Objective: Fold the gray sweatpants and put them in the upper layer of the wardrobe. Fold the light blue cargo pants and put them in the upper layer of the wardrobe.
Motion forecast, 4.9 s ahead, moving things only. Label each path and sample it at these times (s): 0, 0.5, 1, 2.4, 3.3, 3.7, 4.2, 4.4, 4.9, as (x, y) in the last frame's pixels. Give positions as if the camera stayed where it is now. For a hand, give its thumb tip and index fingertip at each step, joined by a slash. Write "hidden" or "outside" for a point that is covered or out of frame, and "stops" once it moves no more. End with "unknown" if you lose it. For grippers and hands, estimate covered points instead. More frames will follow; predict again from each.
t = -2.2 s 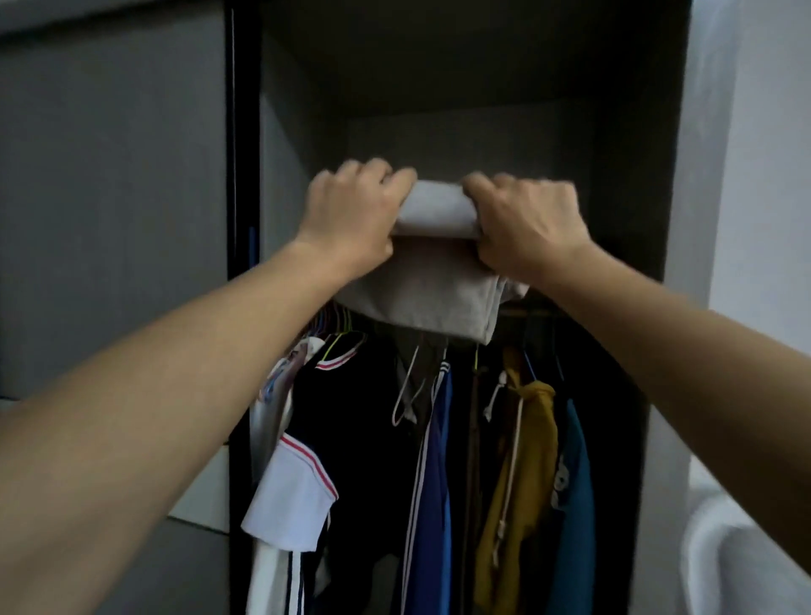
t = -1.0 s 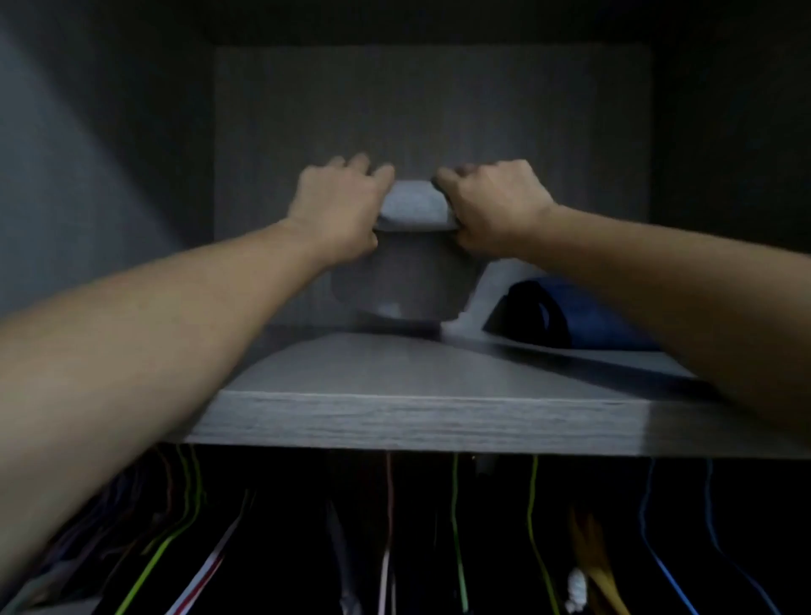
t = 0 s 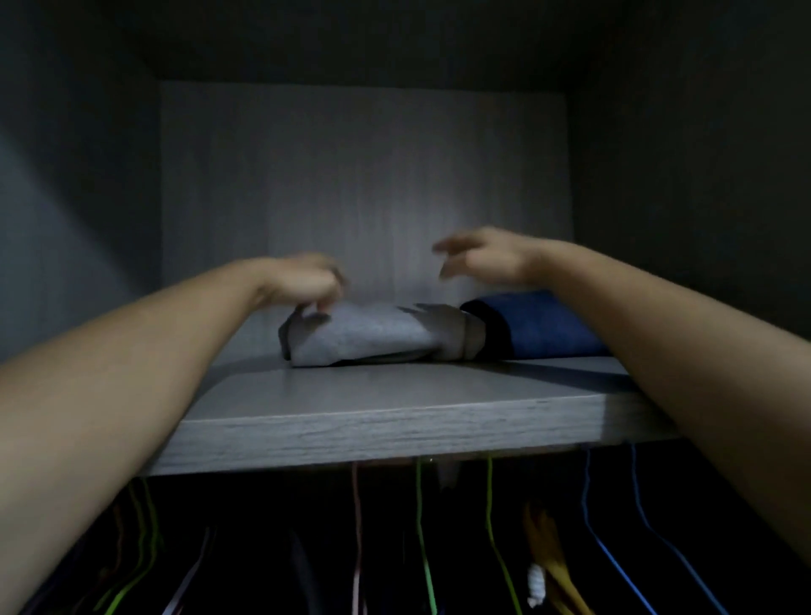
left hand: (325, 304)/(343, 286) (375, 259)/(358, 175) outside unknown
right hand: (439, 272)/(433, 247) (561, 264)/(573, 194) unknown

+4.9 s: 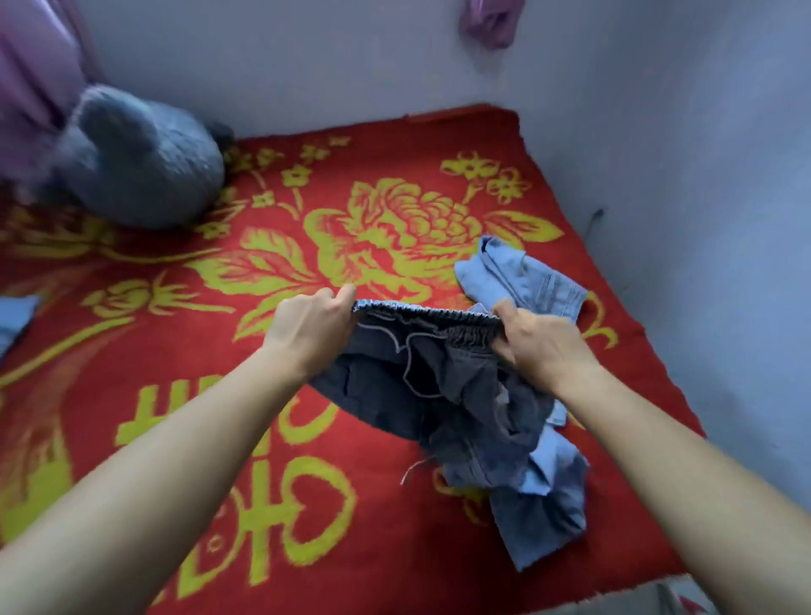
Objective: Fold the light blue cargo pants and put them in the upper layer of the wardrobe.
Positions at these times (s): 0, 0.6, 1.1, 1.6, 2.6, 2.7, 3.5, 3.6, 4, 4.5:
light blue cargo pants: (463, 403) (366, 257) hidden hidden (300, 447) (290, 369) outside (251, 183) (342, 405) (359, 465)

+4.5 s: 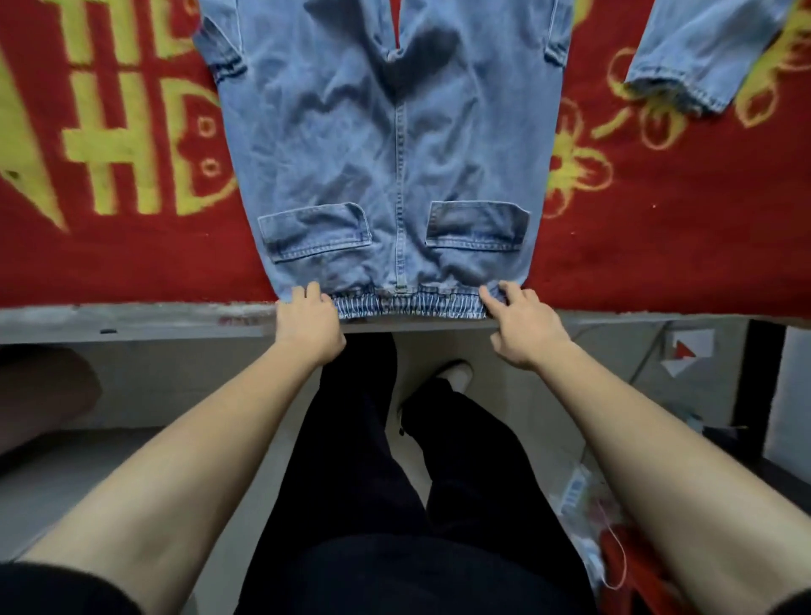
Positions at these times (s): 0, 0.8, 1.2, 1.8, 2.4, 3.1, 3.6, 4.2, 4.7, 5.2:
light blue cargo pants: (397, 127) (393, 161) (355, 101) (320, 91) (295, 16) outside outside outside outside (315, 6)
left hand: (332, 327)/(317, 308) (512, 274)/(495, 273) (426, 262)/(415, 266) (281, 289)/(278, 293) (260, 237)/(250, 231) outside outside outside outside outside
right hand: (494, 334)/(485, 288) (535, 103)/(531, 117) outside (224, 101)/(221, 48) (273, 67)/(259, 34) outside outside outside outside outside

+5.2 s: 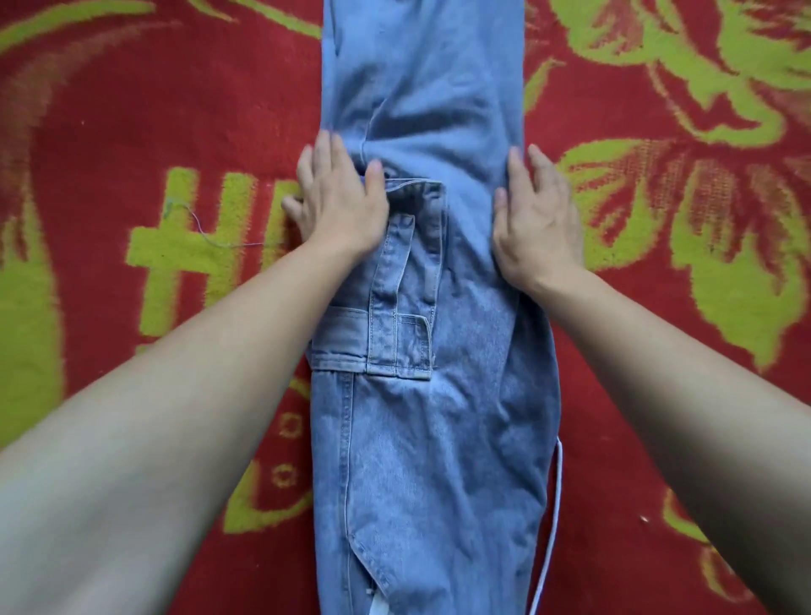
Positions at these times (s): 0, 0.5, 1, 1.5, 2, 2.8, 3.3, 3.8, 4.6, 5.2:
light blue cargo pants: (431, 260) (429, 294) (429, 326) (481, 552) outside (462, 436) (457, 437) (458, 458) (458, 458) (456, 443)
left hand: (372, 161)/(334, 131) (360, 269)/(300, 244) (387, 596)/(347, 612) outside outside (418, 543)/(379, 478) (433, 484)/(412, 427) (447, 485)/(418, 448) outside outside/(454, 614)
right hand: (505, 189)/(522, 146) (496, 279)/(536, 241) (460, 598)/(487, 577) outside outside (545, 507)/(536, 514) (502, 490)/(514, 432) (516, 508)/(523, 453) outside outside

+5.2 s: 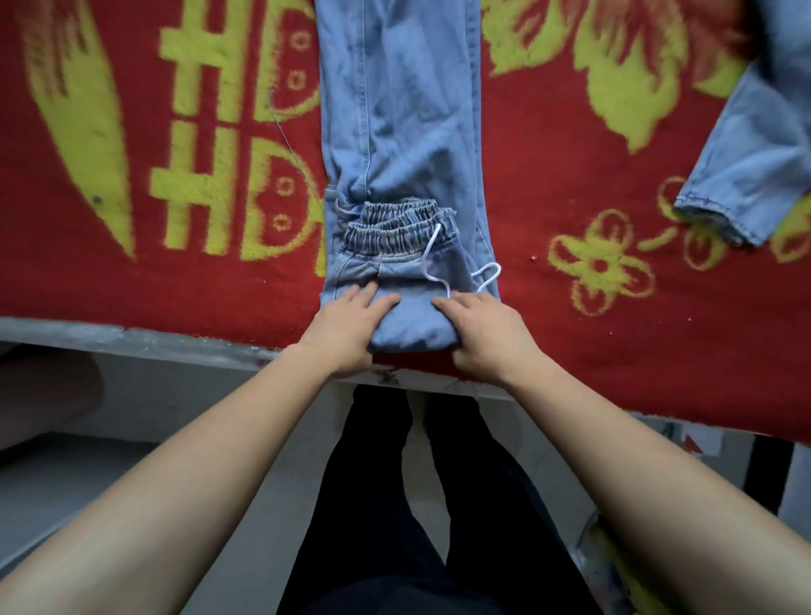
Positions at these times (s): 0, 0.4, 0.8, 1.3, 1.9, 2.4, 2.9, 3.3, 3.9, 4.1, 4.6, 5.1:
light blue cargo pants: (405, 203) (420, 222) (413, 155) (406, 143) (406, 143) (415, 154) (414, 153) (417, 157) (416, 190) (417, 190) (416, 228) (232, 29)
left hand: (368, 348)/(394, 292) (354, 340)/(390, 323) (343, 129)/(326, 110) (389, 191)/(372, 157) (367, 119)/(356, 111) outside (345, 3)/outside (337, 125)/(366, 81) (378, 157)/(357, 68) (384, 173)/(376, 90) (368, 208)/(359, 194) (197, 137)/(166, 56)
right hand: (456, 343)/(435, 297) (502, 330)/(494, 326) (474, 98)/(491, 81) (416, 178)/(436, 136) (433, 103)/(453, 109) outside outside (498, 125)/(469, 61) (455, 182)/(478, 190) (447, 162)/(446, 125) (439, 203)/(434, 176) (326, 40)/outside

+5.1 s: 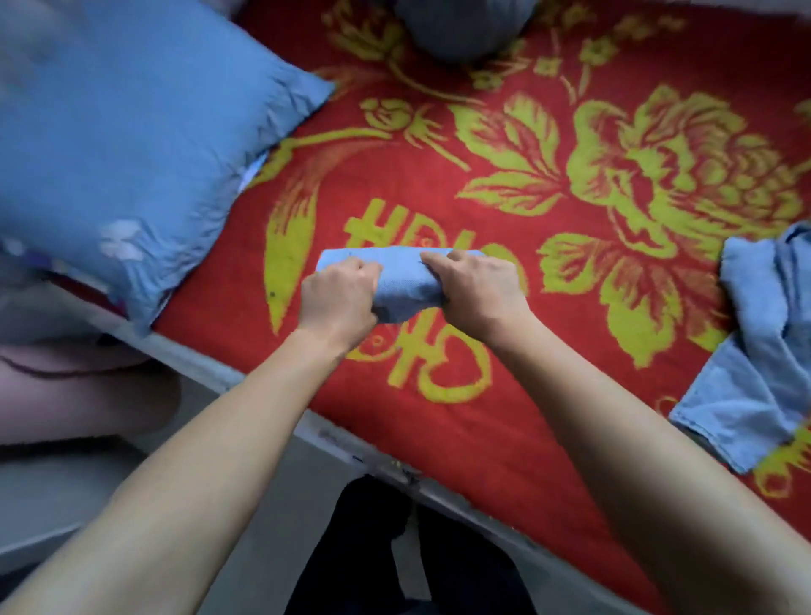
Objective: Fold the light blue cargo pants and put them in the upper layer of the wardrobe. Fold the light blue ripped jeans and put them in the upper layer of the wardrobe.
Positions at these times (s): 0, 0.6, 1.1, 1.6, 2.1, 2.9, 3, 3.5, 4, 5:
light blue cargo pants: (405, 279) outside hidden hidden hidden hidden hidden hidden hidden hidden
left hand: (373, 313)/(373, 280) outside unknown
right hand: (444, 293)/(427, 261) outside unknown

